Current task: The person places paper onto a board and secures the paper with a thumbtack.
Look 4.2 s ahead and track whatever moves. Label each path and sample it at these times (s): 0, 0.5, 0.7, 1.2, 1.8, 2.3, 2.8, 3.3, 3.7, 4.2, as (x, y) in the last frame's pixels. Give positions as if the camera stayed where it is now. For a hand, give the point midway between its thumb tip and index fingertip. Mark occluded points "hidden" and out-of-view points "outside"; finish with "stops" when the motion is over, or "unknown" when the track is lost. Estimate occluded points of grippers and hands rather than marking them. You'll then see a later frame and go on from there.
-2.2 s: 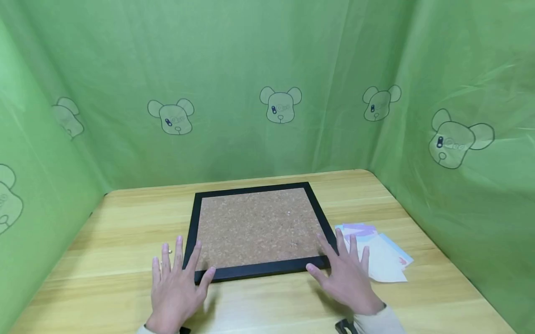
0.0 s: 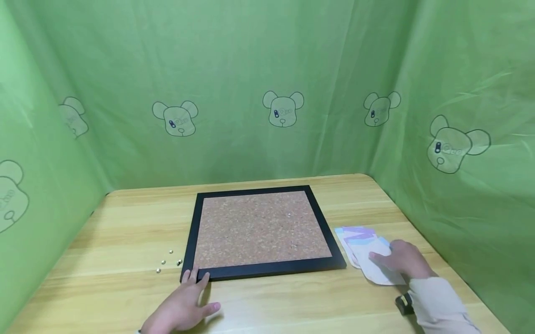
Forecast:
white note paper with blue top strip: (380, 261) (378, 259) (379, 259) (381, 262) (381, 257) (378, 254) (377, 252) (360, 245) (352, 238) (345, 232)
right hand: (392, 250) (394, 256) (395, 256) (401, 258) (401, 248) (395, 241) (384, 233) (375, 228) (369, 223) (360, 218)

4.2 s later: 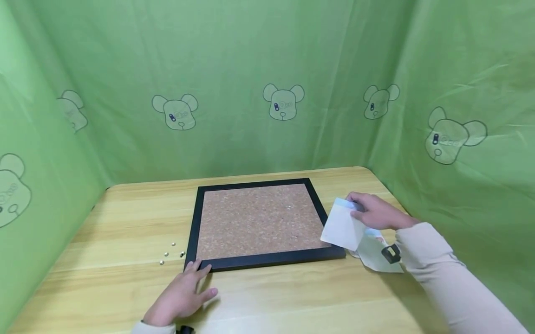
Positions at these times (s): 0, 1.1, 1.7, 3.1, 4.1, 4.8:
white note paper with blue top strip: (344, 224) (329, 222) (319, 222) (311, 228) (311, 230) (307, 231)
right hand: (359, 210) (344, 208) (331, 207) (320, 215) (322, 223) (321, 228)

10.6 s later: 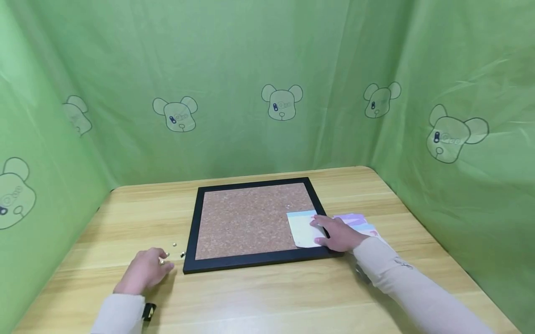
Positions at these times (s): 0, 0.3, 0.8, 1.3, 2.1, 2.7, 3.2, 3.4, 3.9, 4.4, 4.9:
small metal thumbtack: (167, 254) (167, 254) (165, 256) (164, 254) (162, 254) (169, 249) (182, 247) (189, 244) (202, 236) (211, 234) (221, 235)
left hand: (185, 259) (184, 252) (183, 257) (183, 255) (175, 260) (183, 250) (197, 247) (203, 243) (213, 237) (224, 235) (235, 234)

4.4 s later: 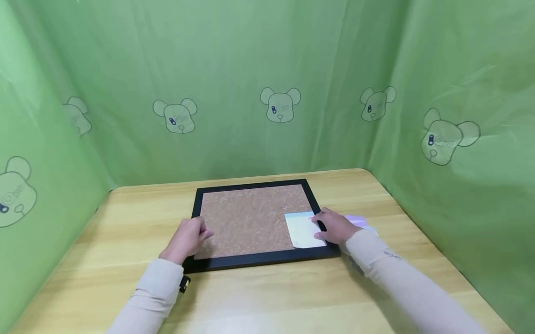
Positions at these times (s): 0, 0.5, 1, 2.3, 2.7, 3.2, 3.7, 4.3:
small metal thumbtack: (210, 234) (219, 235) (238, 231) (265, 220) (270, 217) (278, 210) (286, 212) (296, 213)
left hand: (222, 235) (233, 234) (252, 230) (275, 221) (282, 218) (289, 215) (298, 214) (309, 214)

